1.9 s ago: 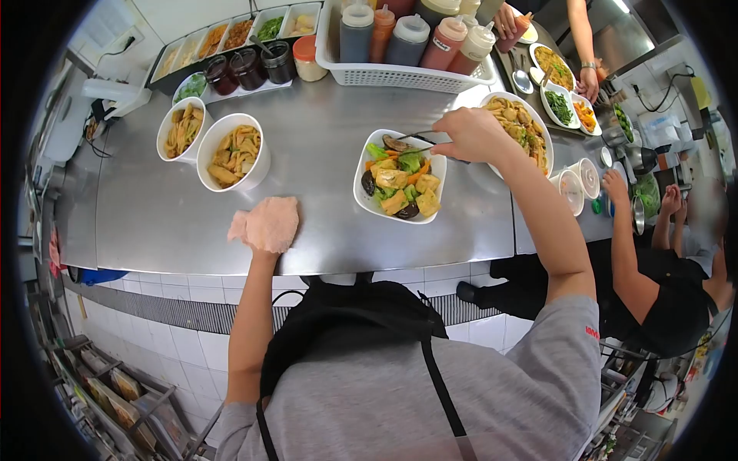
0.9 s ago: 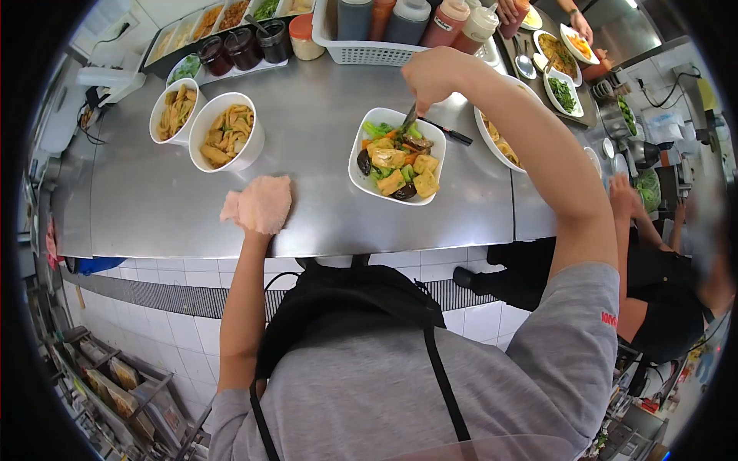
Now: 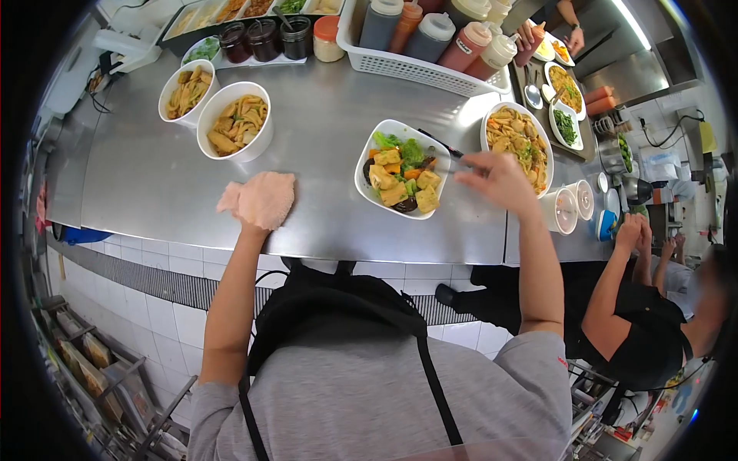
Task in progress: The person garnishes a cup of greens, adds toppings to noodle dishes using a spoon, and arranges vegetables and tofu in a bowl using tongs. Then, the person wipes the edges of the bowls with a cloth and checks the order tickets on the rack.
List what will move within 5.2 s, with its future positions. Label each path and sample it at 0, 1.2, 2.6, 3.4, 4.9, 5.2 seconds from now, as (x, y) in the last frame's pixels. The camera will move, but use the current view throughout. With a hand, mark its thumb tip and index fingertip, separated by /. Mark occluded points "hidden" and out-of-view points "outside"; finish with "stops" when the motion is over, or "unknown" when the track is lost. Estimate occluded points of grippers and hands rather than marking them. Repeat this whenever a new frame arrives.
metal tongs: (452, 168) (434, 179) (403, 135) (435, 169) (427, 166) (415, 175)
pink cloth: (259, 199) (259, 197) (258, 198) (353, 136) (336, 149) (332, 169)
left hand: (285, 186)/(281, 187) (281, 185)/(281, 183) (284, 186)/(278, 189) (362, 146)/(362, 142) (339, 159)/(341, 150) (350, 173)/(349, 157)
right hand: (459, 175)/(464, 158) (443, 188)/(456, 185) (417, 138)/(428, 123) (451, 179)/(463, 165) (442, 186)/(429, 182) (432, 180)/(397, 185)

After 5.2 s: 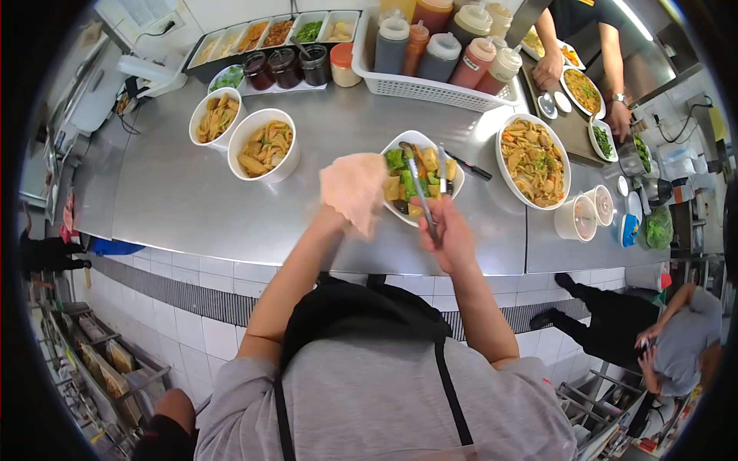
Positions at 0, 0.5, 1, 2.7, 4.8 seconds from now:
white square bowl of tofu and vegetables: (419, 177) (419, 177) (419, 177) (419, 177) (441, 186)
metal tongs: (430, 190) (308, 276) (231, 254) hidden hidden
pink cloth: (354, 188) (253, 282) (235, 314) hidden (375, 218)
left hand: (371, 191)/(369, 176) (284, 278)/(270, 264) (234, 292)/(234, 287) unknown
right hand: (447, 194)/(414, 201) (327, 292)/(323, 275) (251, 274)/(252, 251) unknown

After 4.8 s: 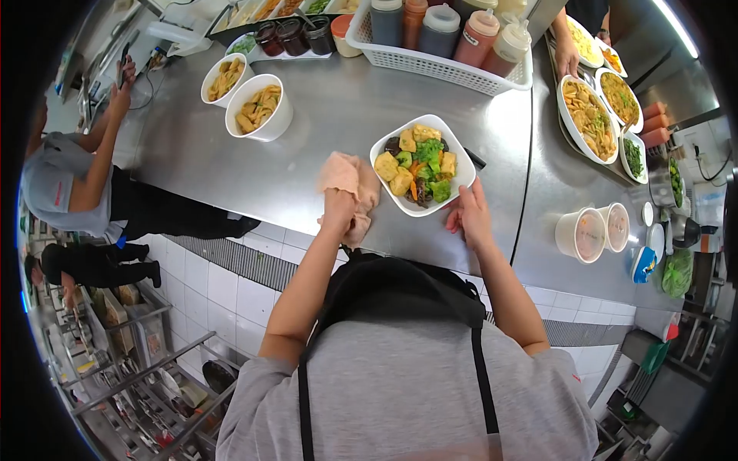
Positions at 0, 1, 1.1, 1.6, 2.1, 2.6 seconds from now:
white square bowl of tofu and vegetables: (422, 165) (412, 207) (411, 206) (531, 148) (556, 155) (556, 155)
pink cloth: (349, 188) (440, 150) (451, 153) (429, 198) (485, 183) (392, 183)
left hand: (350, 177)/(353, 165) (483, 162)/(483, 165) (483, 159)/(490, 168) (444, 175)/(450, 188) (499, 188)/(503, 182) (391, 189)/(384, 180)
right hand: (463, 185)/(463, 171) (464, 195)/(443, 182) (465, 201)/(442, 186) (546, 183)/(548, 173) (549, 200)/(542, 195) outside

